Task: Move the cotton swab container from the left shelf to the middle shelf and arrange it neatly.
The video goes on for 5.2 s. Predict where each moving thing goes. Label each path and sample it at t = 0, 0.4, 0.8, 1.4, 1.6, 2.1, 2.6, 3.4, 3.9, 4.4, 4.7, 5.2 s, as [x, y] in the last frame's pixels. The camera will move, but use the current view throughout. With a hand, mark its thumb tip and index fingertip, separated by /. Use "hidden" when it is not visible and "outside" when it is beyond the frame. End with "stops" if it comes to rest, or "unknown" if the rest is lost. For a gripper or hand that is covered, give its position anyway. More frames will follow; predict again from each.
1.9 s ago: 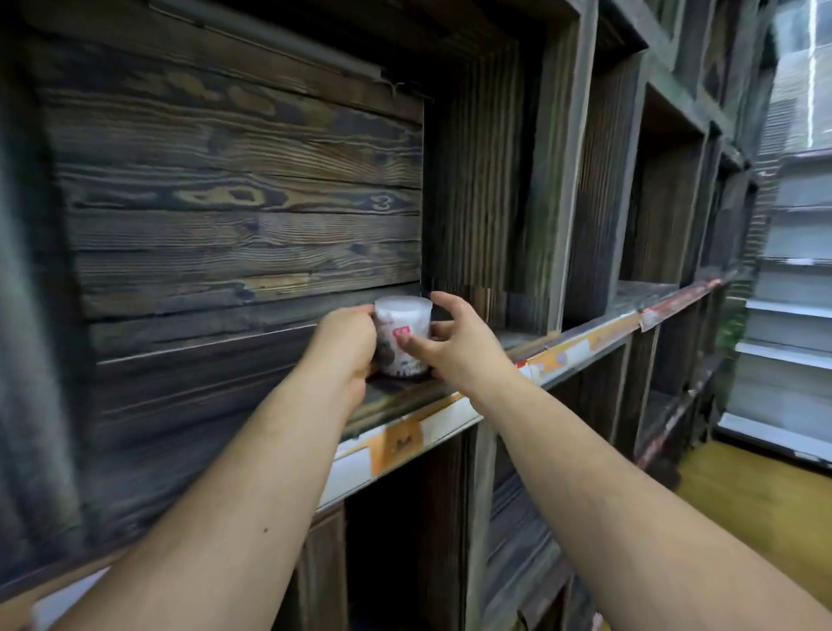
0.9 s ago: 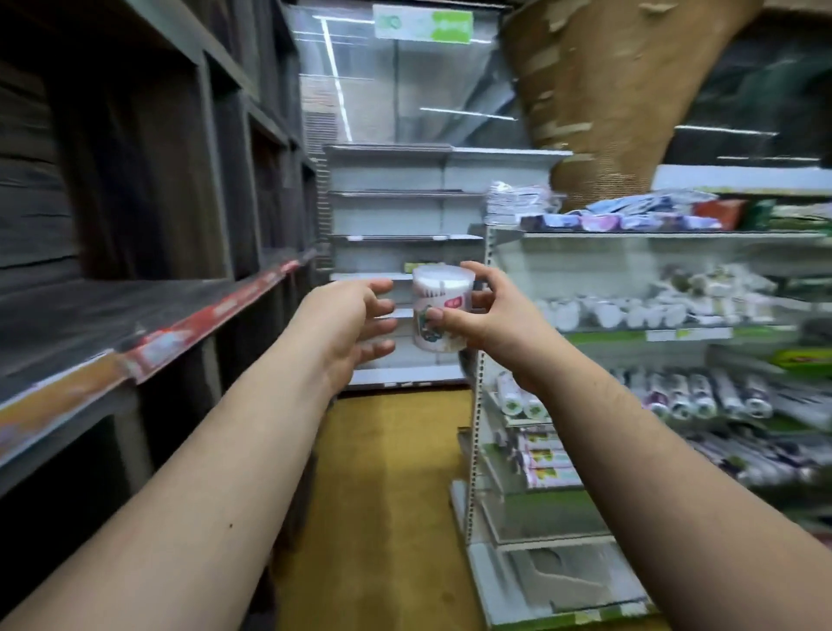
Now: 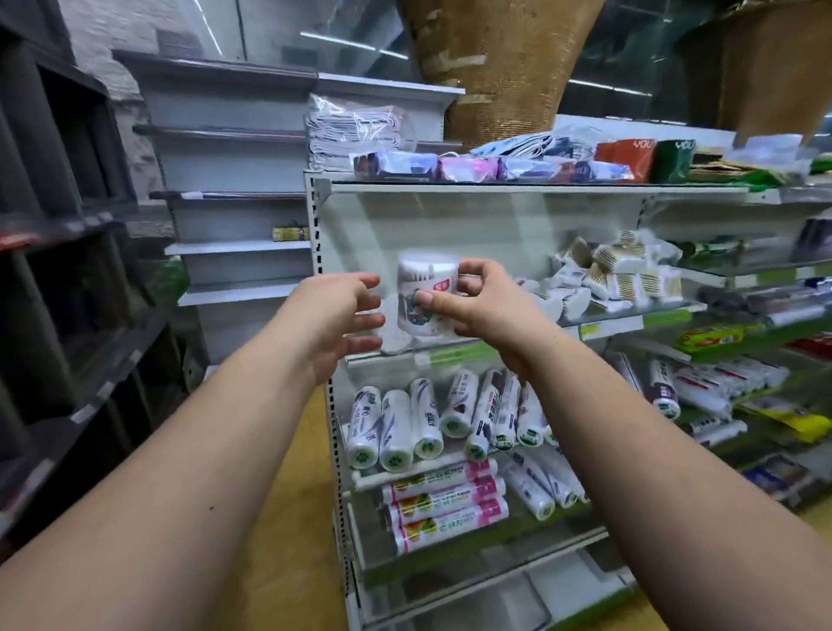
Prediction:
clear cotton swab tub with green logo: [428, 294] [390, 272] [375, 262] [354, 289] stops
clear cotton swab tub with green logo: hidden [367, 315] [367, 315] [367, 315] [367, 315] [365, 310] [356, 305] [362, 301] [360, 300] [364, 292] [364, 300] [371, 297]
clear cotton swab tub with green logo: hidden hidden [383, 288] [383, 288] [383, 288] [383, 288] [383, 288] hidden hidden [394, 283] [398, 268] [404, 269]
left hand: [364, 305]/[383, 282] [350, 281]/[362, 269] [336, 273]/[345, 265] [354, 290]/[346, 302] [348, 292]/[349, 302] [347, 294]/[346, 308] [355, 291]/[347, 288] [353, 279]/[353, 270] [356, 280]/[354, 271] [363, 264]/[368, 261] [368, 274]/[370, 275] [368, 277]/[372, 279]
right hand: [413, 296]/[445, 273] [385, 269]/[406, 254] [369, 263]/[386, 245] [347, 292]/[360, 272] [352, 277]/[367, 273] [359, 283]/[356, 276] [363, 279]/[346, 270] [366, 305]/[375, 293] [369, 305]/[367, 280] [398, 306]/[383, 281] [389, 281]/[398, 288] [386, 286]/[380, 276]

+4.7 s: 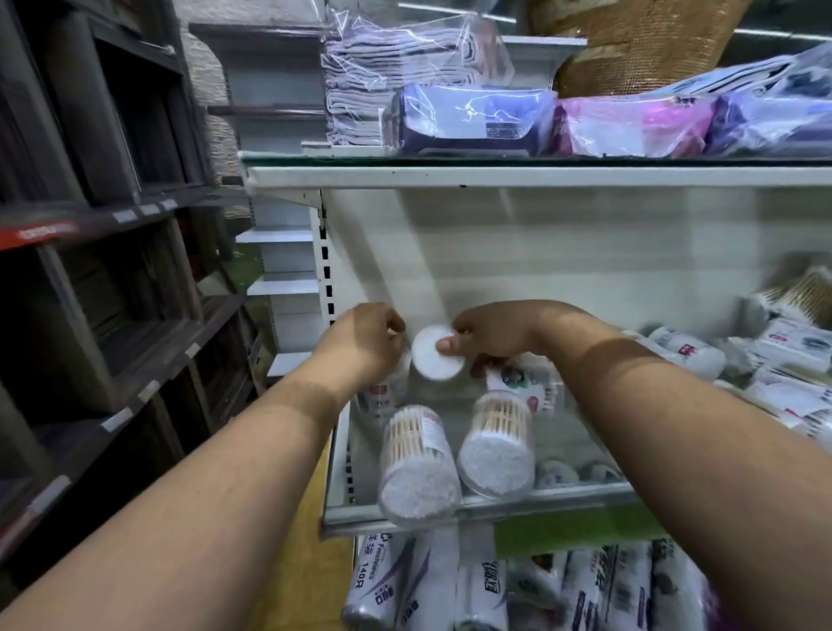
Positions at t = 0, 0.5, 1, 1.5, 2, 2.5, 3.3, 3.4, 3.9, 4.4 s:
clear cotton swab tub with green logo: [382, 384] [393, 382] [406, 376] [406, 376] [406, 376] [406, 376] [406, 376] [406, 376] hidden hidden
clear cotton swab tub with green logo: [439, 353] [450, 362] [477, 369] [591, 437] stops
clear cotton swab tub with green logo: [419, 463] [419, 463] [419, 463] [418, 466] [433, 426] [434, 394] [403, 433] [404, 431] [397, 431] [390, 429]
clear cotton swab tub with green logo: [498, 444] [498, 444] [498, 444] [498, 444] [498, 444] [498, 444] [498, 444] [498, 444] [498, 444] [454, 409]
left hand: [399, 328]/[405, 326] [399, 333]/[407, 334] [406, 316]/[404, 305] [469, 405]/[415, 416] [449, 406]/[422, 366] [441, 360]/[417, 354] [429, 412]/[408, 376] [433, 417]/[412, 376] [436, 395]/[416, 355] [427, 359]/[428, 353]
right hand: [435, 344]/[453, 352] [429, 351]/[424, 327] [442, 336]/[431, 317] [448, 363]/[435, 363] [450, 366]/[422, 363] [468, 393]/[423, 339] [436, 366]/[429, 364] [435, 372]/[427, 368] [468, 424]/[440, 380] [472, 361]/[451, 370]

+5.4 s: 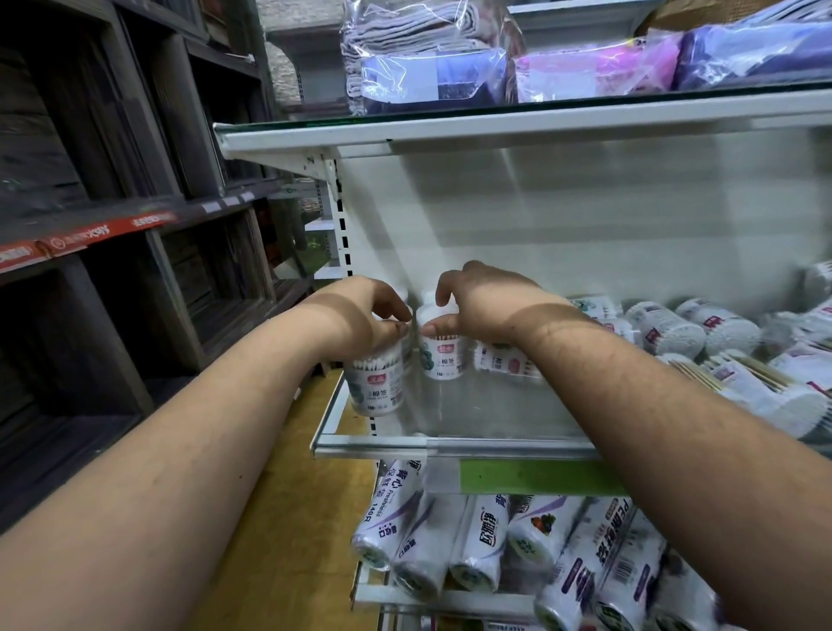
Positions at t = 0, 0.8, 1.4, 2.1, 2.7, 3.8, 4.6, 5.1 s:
clear cotton swab tub with green logo: [508, 359] [515, 360] [449, 371] [431, 375] [435, 368] stops
clear cotton swab tub with green logo: hidden hidden hidden hidden [519, 329] [487, 318] [487, 319] [499, 311]
left hand: [407, 320]/[416, 315] [452, 310]/[460, 310] [395, 304]/[409, 298] [390, 317]/[405, 312] [442, 299]/[465, 302] [451, 298]/[446, 293] [450, 301]/[445, 299] [455, 302]/[447, 289]
right hand: [423, 328]/[441, 301] [521, 382]/[493, 328] [448, 375]/[408, 285] [476, 369]/[430, 308] [555, 331]/[528, 301] [499, 277]/[509, 283] [518, 300]/[499, 289] [524, 306]/[514, 271]

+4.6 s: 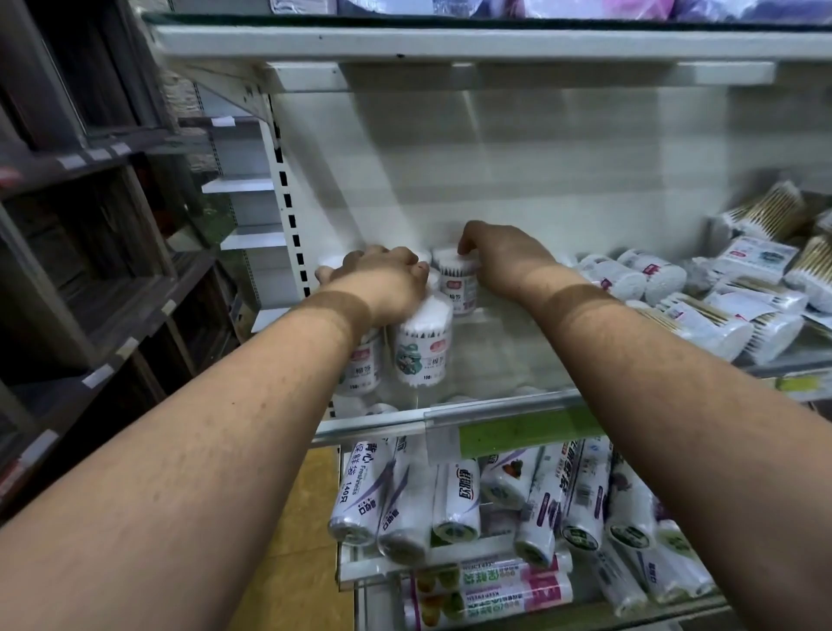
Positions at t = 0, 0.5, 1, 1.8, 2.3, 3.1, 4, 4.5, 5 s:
clear cotton swab tub with green logo: [456, 280] [471, 265] stops
clear cotton swab tub with green logo: [545, 265] [545, 265] [545, 265] [554, 253] [540, 248] [525, 270] hidden hidden hidden
clear cotton swab tub with green logo: [567, 291] [567, 291] [567, 291] [557, 286] [536, 281] [493, 292] [466, 284] stops
clear cotton swab tub with green logo: [585, 343] [585, 343] [585, 343] [585, 343] [585, 343] [585, 343] [585, 343] [575, 310] [553, 276]
left hand: [423, 263]/[413, 262] [429, 264]/[415, 251] [540, 255]/[534, 240] [539, 297]/[537, 286] [537, 303]/[519, 291] [523, 304]/[485, 323] [572, 283]/[532, 312] [582, 286]/[536, 269] [541, 269]/[518, 268]
right hand: [486, 259]/[464, 248] [494, 264]/[480, 229] [562, 239]/[549, 227] [574, 261]/[540, 223] [548, 253]/[523, 218] [541, 265]/[515, 238] [523, 278]/[488, 259] [572, 254]/[565, 269] [600, 278]/[558, 207]

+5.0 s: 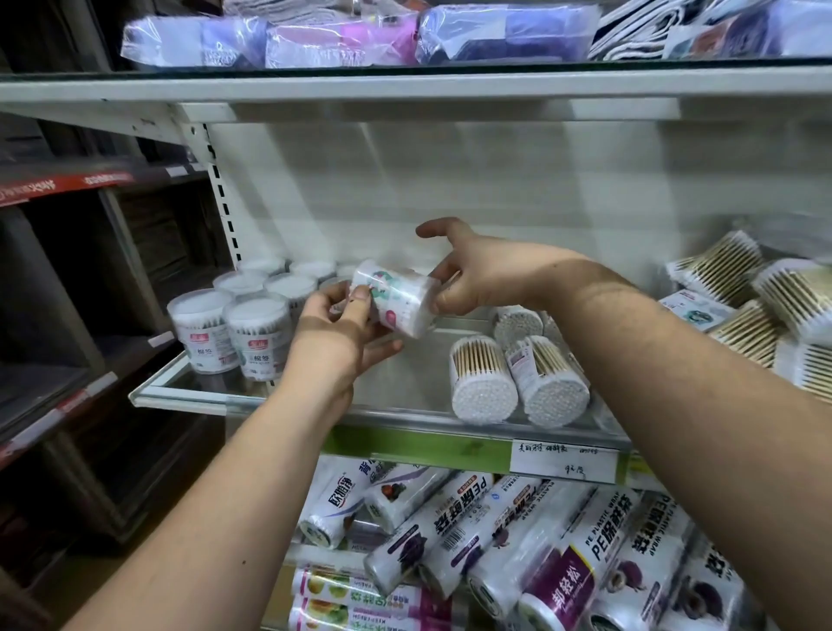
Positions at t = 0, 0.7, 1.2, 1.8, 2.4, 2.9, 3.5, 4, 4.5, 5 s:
clear cotton swab tub with green logo: [394, 298] [359, 320] [330, 339] stops
slim tub of wooden cotton swabs: [517, 325] [517, 325] [517, 325] [517, 325] [490, 327] [465, 328] [473, 324] [473, 313] [476, 302] [478, 297]
slim tub of wooden cotton swabs: hidden hidden [522, 319] [522, 319] [527, 315] [531, 312] [519, 305] [524, 303] [534, 300] [528, 296]
left hand: [363, 288]/[356, 285] [358, 348]/[329, 363] [322, 370]/[323, 365] [348, 390]/[369, 370] [487, 410]/[482, 326] [449, 283]/[447, 332] [474, 340]/[446, 323] [489, 332]/[463, 308] [491, 327]/[460, 316] [474, 327]/[465, 317]
right hand: [434, 307]/[421, 234] [361, 328]/[347, 266] [312, 325]/[324, 289] [371, 341]/[357, 325] [496, 310]/[468, 292] [521, 294]/[491, 280] [528, 287]/[500, 293] [517, 323]/[504, 286] [529, 297]/[520, 267] [524, 293]/[518, 272]

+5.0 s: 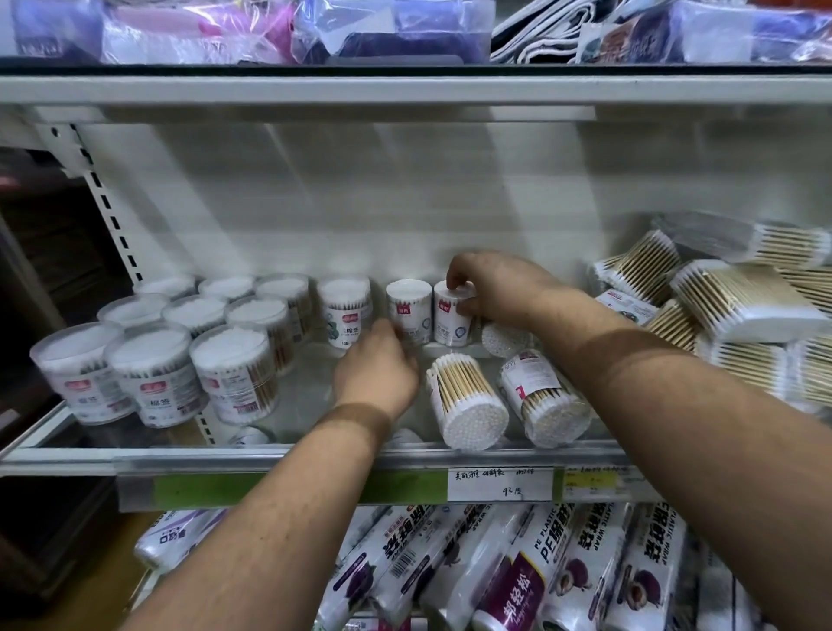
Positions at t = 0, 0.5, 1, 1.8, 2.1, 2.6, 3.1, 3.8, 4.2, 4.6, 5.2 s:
slim tub of wooden cotton swabs: [465, 401] [465, 401] [432, 346] [416, 335] [406, 334] [407, 334] [406, 334] [402, 321] stops
slim tub of wooden cotton swabs: [506, 336] [506, 336] [502, 328] [481, 339] [456, 340] [459, 340] [454, 329] stops
slim tub of wooden cotton swabs: [545, 397] [545, 397] [545, 397] [545, 397] [545, 397] [545, 397] [545, 401] [407, 377] stops
slim tub of wooden cotton swabs: [582, 381] [582, 381] [582, 381] [582, 381] [582, 381] [582, 381] [582, 381] [582, 381] [582, 381] [582, 381] [553, 362]
left hand: [408, 342]/[399, 331] [426, 318]/[425, 328] [387, 338]/[407, 312] [434, 345]/[401, 305] [409, 343]/[395, 302] [408, 345]/[389, 295] [411, 351]/[398, 339] [403, 403]/[394, 344] [405, 402]/[385, 408] [400, 399]/[385, 410] [402, 404]/[391, 411]
right hand: [458, 302]/[451, 280] [475, 296]/[470, 275] [495, 309]/[511, 303] [463, 316]/[479, 308] [473, 303]/[446, 289] [461, 337]/[452, 303] [488, 395]/[505, 359] [412, 398]/[427, 347] [433, 389]/[429, 341] [433, 400]/[450, 322] [524, 372]/[604, 330]

